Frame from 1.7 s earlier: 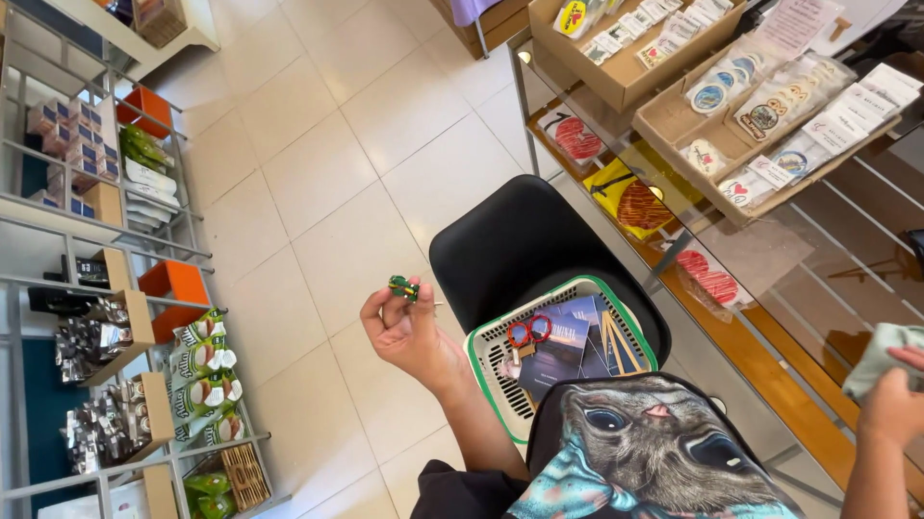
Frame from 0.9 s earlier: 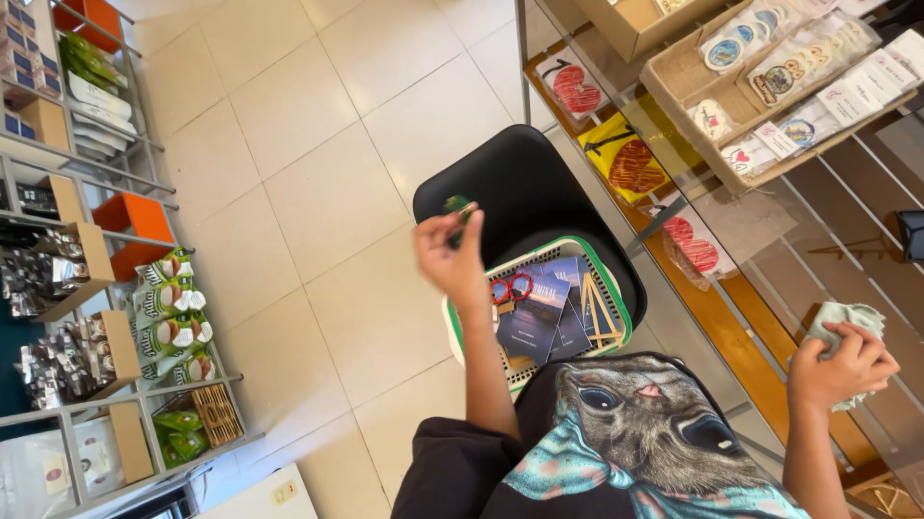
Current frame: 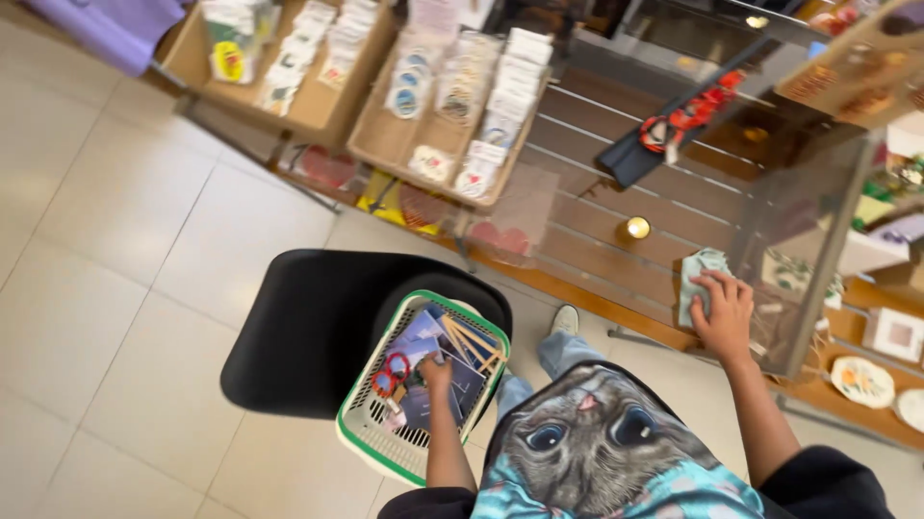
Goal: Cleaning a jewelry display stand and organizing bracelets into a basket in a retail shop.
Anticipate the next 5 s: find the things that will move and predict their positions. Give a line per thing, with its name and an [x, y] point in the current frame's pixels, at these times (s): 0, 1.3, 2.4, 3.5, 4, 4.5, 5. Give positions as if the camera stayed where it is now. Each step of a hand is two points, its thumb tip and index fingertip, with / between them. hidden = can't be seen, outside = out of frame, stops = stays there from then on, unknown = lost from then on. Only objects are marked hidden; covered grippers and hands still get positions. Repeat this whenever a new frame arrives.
green beaded bracelet: [417, 375] hidden [456, 369] stops
pale green cleaning cloth: [702, 283] [800, 232] [902, 247] [777, 304] [710, 353] [637, 415] [666, 413]
orange beaded bracelet: hidden [686, 125] [708, 204] [647, 229] [620, 301] [466, 348] [463, 363]
left hand: [449, 349]/[429, 343] [781, 172]/[788, 121] [752, 215]/[770, 161] [682, 290]/[709, 225] [602, 336]/[649, 282] [467, 356]/[459, 342] [491, 353]/[477, 346]
right hand: [693, 299]/[693, 278] [774, 250]/[778, 229] [901, 266]/[904, 231] [797, 308]/[788, 275] [726, 340]/[696, 318] [648, 405]/[619, 400] [673, 402]/[644, 392]

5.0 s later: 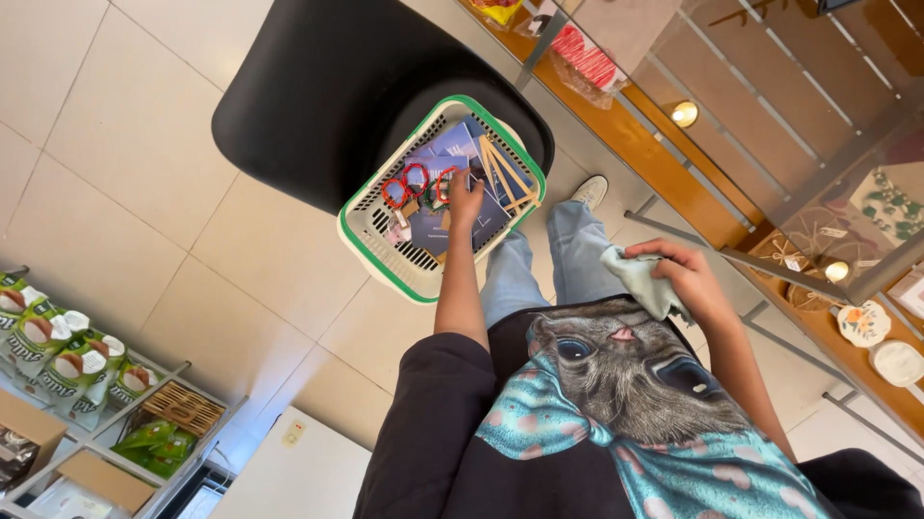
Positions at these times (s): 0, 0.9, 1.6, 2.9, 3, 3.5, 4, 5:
pale green cleaning cloth: [645, 281] [920, 201] outside outside [816, 163] [669, 133] [717, 217] outside
orange beaded bracelet: [449, 185] [459, 163] stops
orange beaded bracelet: outside outside outside [913, 60] [815, 78] [619, 99] [457, 154] [520, 128]
left hand: [481, 177]/[468, 165] [899, 29]/outside outside [842, 169]/outside [744, 148]/[836, 19] [546, 123]/[616, 61] [478, 147]/[476, 148] [837, 43]/[871, 25]
right hand: [659, 272]/[632, 254] [894, 216]/[904, 195] outside [899, 225]/[918, 165] [814, 228]/[808, 184] [648, 201]/[641, 172] [725, 241]/[722, 213] [892, 180]/outside

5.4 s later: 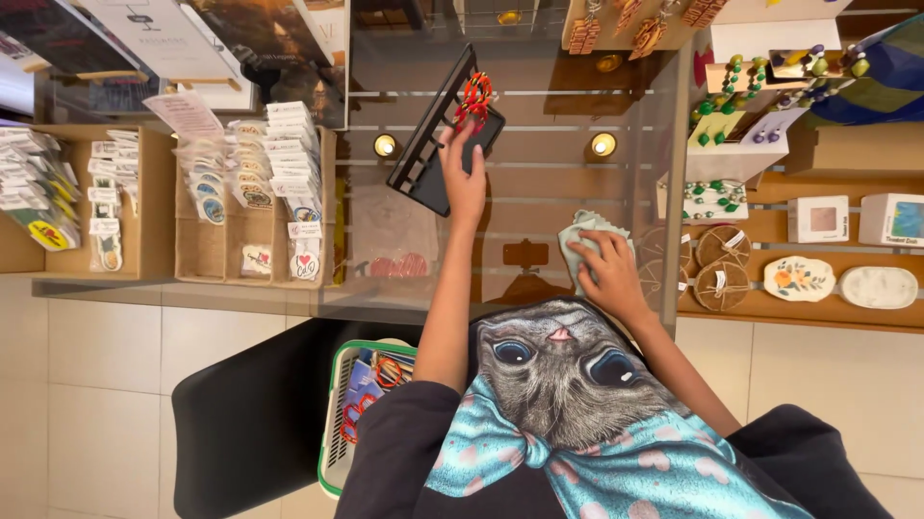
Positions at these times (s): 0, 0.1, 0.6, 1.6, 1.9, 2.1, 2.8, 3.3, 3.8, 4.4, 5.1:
pale green cleaning cloth: [591, 242] [591, 240] [574, 187] [529, 210] [494, 302] [482, 312] [466, 430] [509, 405] [611, 316] [674, 254] [627, 272]
red beaded bracelet: [471, 118] [471, 124] [544, 151] [501, 210] [440, 243] [423, 291] [351, 419] hidden hidden hidden [394, 394]
orange beaded bracelet: [476, 91] [476, 91] [476, 91] [476, 91] [476, 91] [476, 91] [476, 91] [476, 91] [476, 91] [551, 51] [541, 260]
left hand: [480, 149]/[473, 125] [480, 155]/[474, 130] [523, 183]/[533, 159] [489, 203]/[481, 181] [430, 236]/[437, 205] [407, 277]/[440, 246] [367, 404]/[368, 406] [348, 378]/[339, 373] [513, 147]/[515, 132] [562, 102]/[558, 62] [449, 286]/[507, 215]
right hand: [582, 265]/[572, 244] [581, 266]/[570, 244] [592, 215]/[575, 185] [558, 233]/[541, 197] [526, 314]/[493, 304] [504, 347]/[472, 330] [491, 436]/[462, 431] [537, 419]/[509, 405] [636, 330]/[612, 310] [701, 263]/[681, 242] [659, 287]/[642, 264]

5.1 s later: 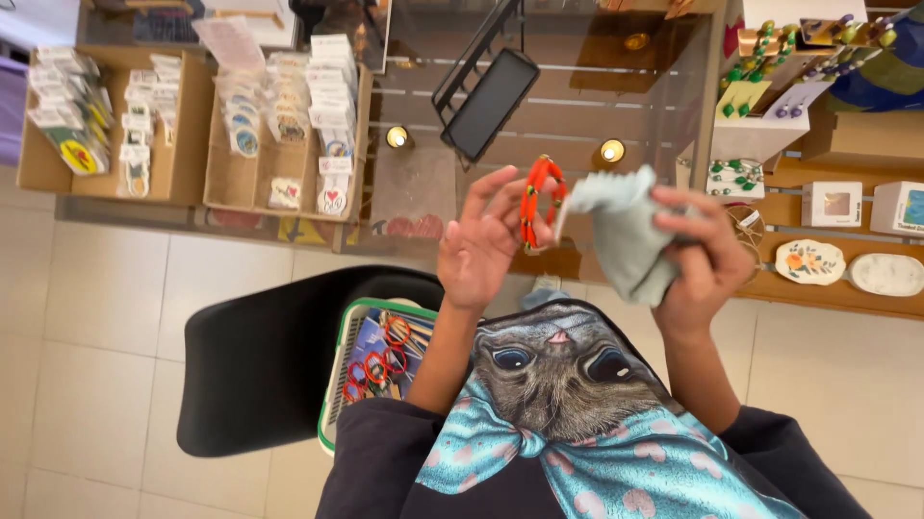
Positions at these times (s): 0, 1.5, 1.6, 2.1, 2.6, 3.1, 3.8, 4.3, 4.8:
pale green cleaning cloth: [625, 231] [493, 370] [503, 366] [599, 261] [664, 192] [521, 129] [532, 125] [545, 123] [574, 109]
black jewelry display stand: [487, 92] [487, 92] [487, 92] [487, 92] [487, 92] [538, 68] [537, 69] [539, 79] [534, 83]
orange beaded bracelet: [541, 205] [369, 379] [373, 375] hidden hidden hidden hidden hidden hidden
left hand: [453, 226]/[514, 169] [383, 366]/[387, 359] [385, 358]/[383, 355] [403, 337]/[398, 334] [467, 132]/[451, 118] [496, 88]/[495, 81] [500, 94]/[501, 84] stops
right hand: [655, 248]/[640, 221] [511, 368]/[489, 363] [521, 363]/[499, 355] [612, 274]/[604, 243] [637, 209]/[649, 179] [517, 165]/[502, 150] [504, 152]/[490, 138] [512, 159]/[503, 155] [538, 138]/[530, 102]

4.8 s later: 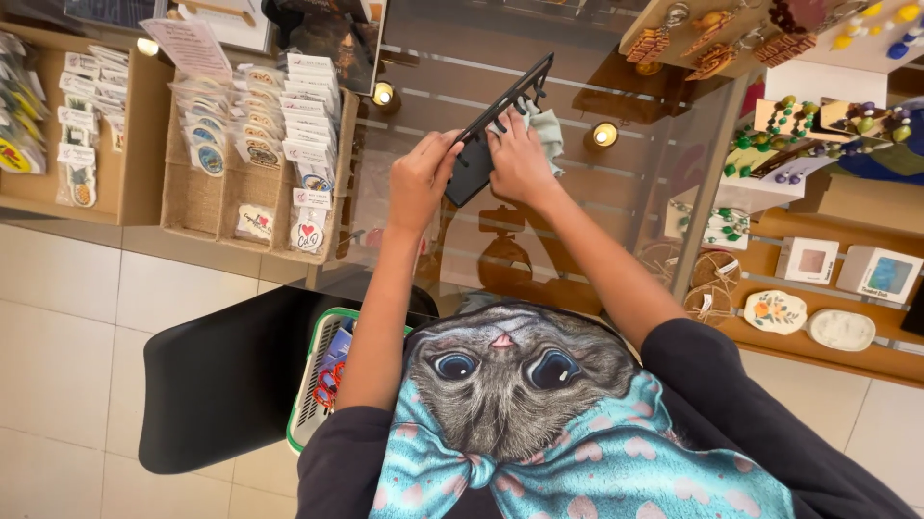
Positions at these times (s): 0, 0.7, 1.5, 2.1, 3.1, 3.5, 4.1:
pale green cleaning cloth: [540, 137] [531, 149] [467, 182] [596, 147] [659, 257] [637, 355] [727, 383]
black jewelry display stand: [494, 133] [486, 142] [487, 154] [515, 156] [501, 209] [483, 247] [472, 261]
left hand: [459, 144]/[462, 131] [462, 170]/[451, 141] [507, 236]/[508, 229] [475, 255]/[469, 252] [579, 214]/[567, 177] [567, 300]/[588, 289] [581, 330]/[595, 330]
right hand: [500, 166]/[491, 126] [495, 170]/[508, 134] [485, 219]/[454, 179] [605, 200]/[603, 167] [616, 260]/[644, 226] [605, 420]/[631, 369] [736, 406]/[733, 356]

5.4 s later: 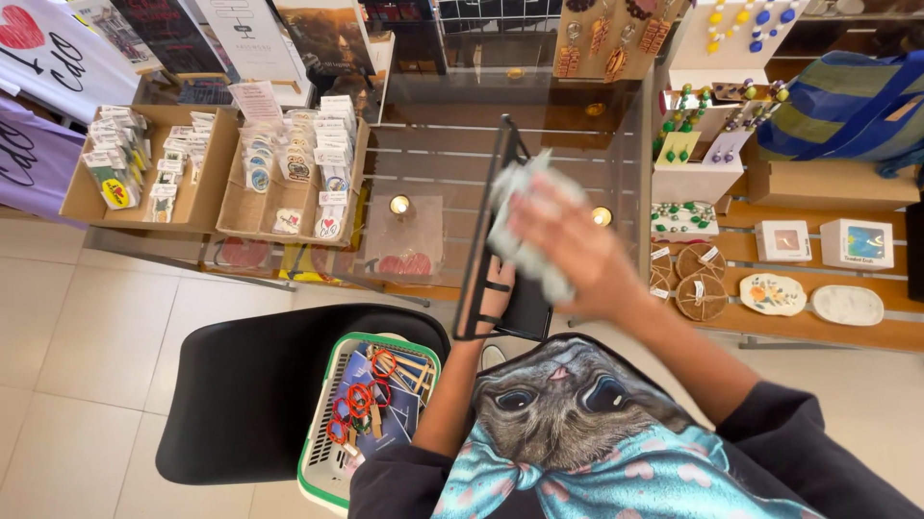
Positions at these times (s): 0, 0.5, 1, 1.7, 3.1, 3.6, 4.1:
pale green cleaning cloth: [531, 219] [548, 234] [567, 356] [644, 240] [465, 260] [480, 253] [504, 272]
black jewelry display stand: [504, 245] [504, 250] [508, 221] [491, 223] [515, 239] [531, 257] [543, 253]
left hand: [513, 262]/[508, 251] [505, 254]/[498, 243] [485, 229]/[472, 224] [427, 255]/[428, 206] [453, 297]/[432, 230] [480, 297]/[453, 234] [491, 296]/[456, 206]
right hand: [541, 255]/[518, 208] [549, 268]/[519, 237] [541, 398]/[547, 357] [616, 232]/[666, 207] [473, 283]/[449, 244] [482, 275]/[464, 227] [506, 300]/[481, 249]

